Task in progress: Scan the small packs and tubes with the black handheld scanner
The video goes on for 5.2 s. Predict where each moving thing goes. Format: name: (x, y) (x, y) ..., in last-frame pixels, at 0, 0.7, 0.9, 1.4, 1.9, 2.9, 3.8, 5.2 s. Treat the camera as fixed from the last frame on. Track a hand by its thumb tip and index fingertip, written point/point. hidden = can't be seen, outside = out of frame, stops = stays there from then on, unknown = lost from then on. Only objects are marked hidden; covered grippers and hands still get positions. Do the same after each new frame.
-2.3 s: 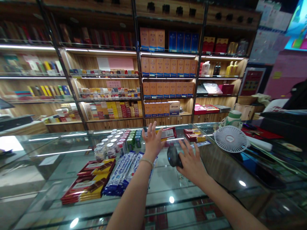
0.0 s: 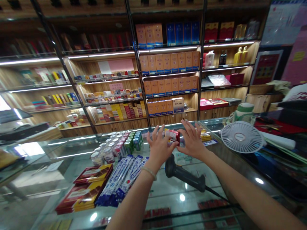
red and yellow snack pack: (172, 136) (175, 137) (175, 136) (177, 134) (176, 135) (196, 126) (197, 131) (197, 131)
left hand: (175, 143)/(172, 139) (170, 139)/(170, 141) (167, 137)/(167, 137) (171, 143)/(165, 126) (169, 144)/(167, 131) (193, 133)/(187, 127) (195, 135)/(189, 131) (181, 130)/(176, 115)
right hand: (176, 144)/(178, 132) (176, 144)/(178, 131) (180, 142)/(182, 129) (183, 139)/(185, 128) (185, 138)/(185, 126) (206, 127)/(206, 124) (206, 132)/(207, 130) (189, 131)/(189, 120)

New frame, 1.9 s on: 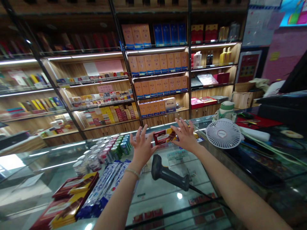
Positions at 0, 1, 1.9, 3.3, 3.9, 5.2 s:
red and yellow snack pack: (164, 137) (184, 126) (187, 131) stops
left hand: (156, 146)/(154, 134) (181, 133)/(175, 128) (183, 136)/(178, 131) (168, 132)/(163, 117) (138, 139)/(134, 124) (64, 194)/(67, 173)
right hand: (172, 140)/(172, 127) (192, 127)/(193, 124) (194, 132)/(194, 130) (176, 132)/(175, 121) (153, 138)/(154, 125) (88, 183)/(98, 164)

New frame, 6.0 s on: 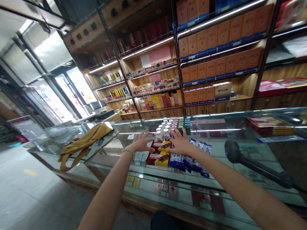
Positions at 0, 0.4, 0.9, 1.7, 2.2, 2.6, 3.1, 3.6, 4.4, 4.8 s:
red and yellow snack pack: (161, 144) (161, 142) (168, 133) (199, 124) (219, 120) (226, 116) (232, 119) (232, 121) (237, 123) (239, 117)
left hand: (154, 152)/(155, 141) (153, 150)/(153, 139) (161, 139)/(158, 130) (189, 131)/(185, 120) (207, 126)/(202, 116) (213, 123)/(210, 112) (220, 128)/(219, 110) (221, 128)/(224, 115) (238, 131)/(231, 116) (233, 129)/(215, 107)
right hand: (164, 150)/(169, 141) (165, 149)/(170, 139) (176, 140)/(177, 127) (208, 130)/(207, 117) (228, 126)/(229, 113) (234, 123)/(235, 110) (237, 126)/(238, 113) (235, 129)/(238, 111) (236, 130)/(235, 116) (239, 126)/(241, 114)

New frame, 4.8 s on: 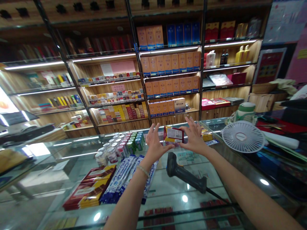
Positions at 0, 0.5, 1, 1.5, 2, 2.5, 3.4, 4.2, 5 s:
black handheld barcode scanner: (184, 173) (184, 173) (184, 173) (184, 173) (177, 170) (189, 157) (188, 162) (177, 167) (182, 174)
red and yellow snack pack: (174, 135) (174, 139) (171, 139) (169, 139) (169, 139) (167, 138) stops
left hand: (174, 146)/(159, 125) (171, 148)/(169, 130) (168, 146)/(166, 134) (165, 147)/(164, 134) (164, 147)/(165, 135) (163, 147)/(163, 134) stops
right hand: (178, 142)/(180, 130) (178, 144)/(178, 132) (177, 144)/(173, 131) (174, 173)/(176, 151) (176, 175)/(181, 167) (184, 165)/(184, 156) (186, 168)/(187, 163) (176, 173)/(180, 165) (175, 145)/(175, 130)

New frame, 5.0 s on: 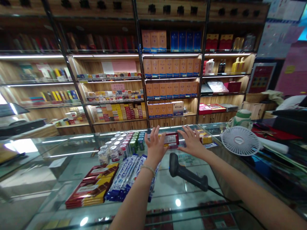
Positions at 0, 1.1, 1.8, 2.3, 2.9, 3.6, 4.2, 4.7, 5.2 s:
red and yellow snack pack: (170, 140) (176, 137) (179, 140) (178, 137) (179, 138) (186, 129) (198, 119) (200, 120) (198, 122)
left hand: (166, 146)/(166, 135) (176, 143)/(173, 138) (175, 142)/(174, 144) (170, 139)/(170, 140) (171, 147)/(170, 132) (176, 137)/(175, 126) (191, 126)/(187, 117) (194, 126)/(190, 119) (194, 128)/(190, 123)
right hand: (178, 146)/(178, 131) (179, 144)/(181, 133) (176, 147)/(176, 135) (182, 143)/(183, 131) (184, 142)/(184, 132) (190, 134)/(193, 122) (202, 121)/(206, 121) (206, 123)/(206, 122) (205, 125)/(205, 124)

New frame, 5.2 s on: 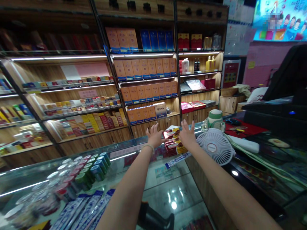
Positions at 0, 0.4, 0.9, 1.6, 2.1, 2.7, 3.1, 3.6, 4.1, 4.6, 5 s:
red and yellow snack pack: (172, 133) (172, 136) (172, 138) (173, 144) stops
left hand: (168, 140)/(164, 133) (169, 142)/(165, 136) (170, 143)/(165, 139) (169, 141)/(165, 135) (164, 137)/(159, 130) (134, 150)/(131, 138) (99, 176)/(99, 159) outside/(5, 219) outside outside outside
right hand: (180, 134)/(180, 133) (177, 137)/(179, 134) (172, 139)/(178, 135) (172, 141)/(179, 134) (170, 139)/(173, 131) (148, 148)/(150, 136) (121, 167)/(125, 152) outside/(51, 207) outside outside outside

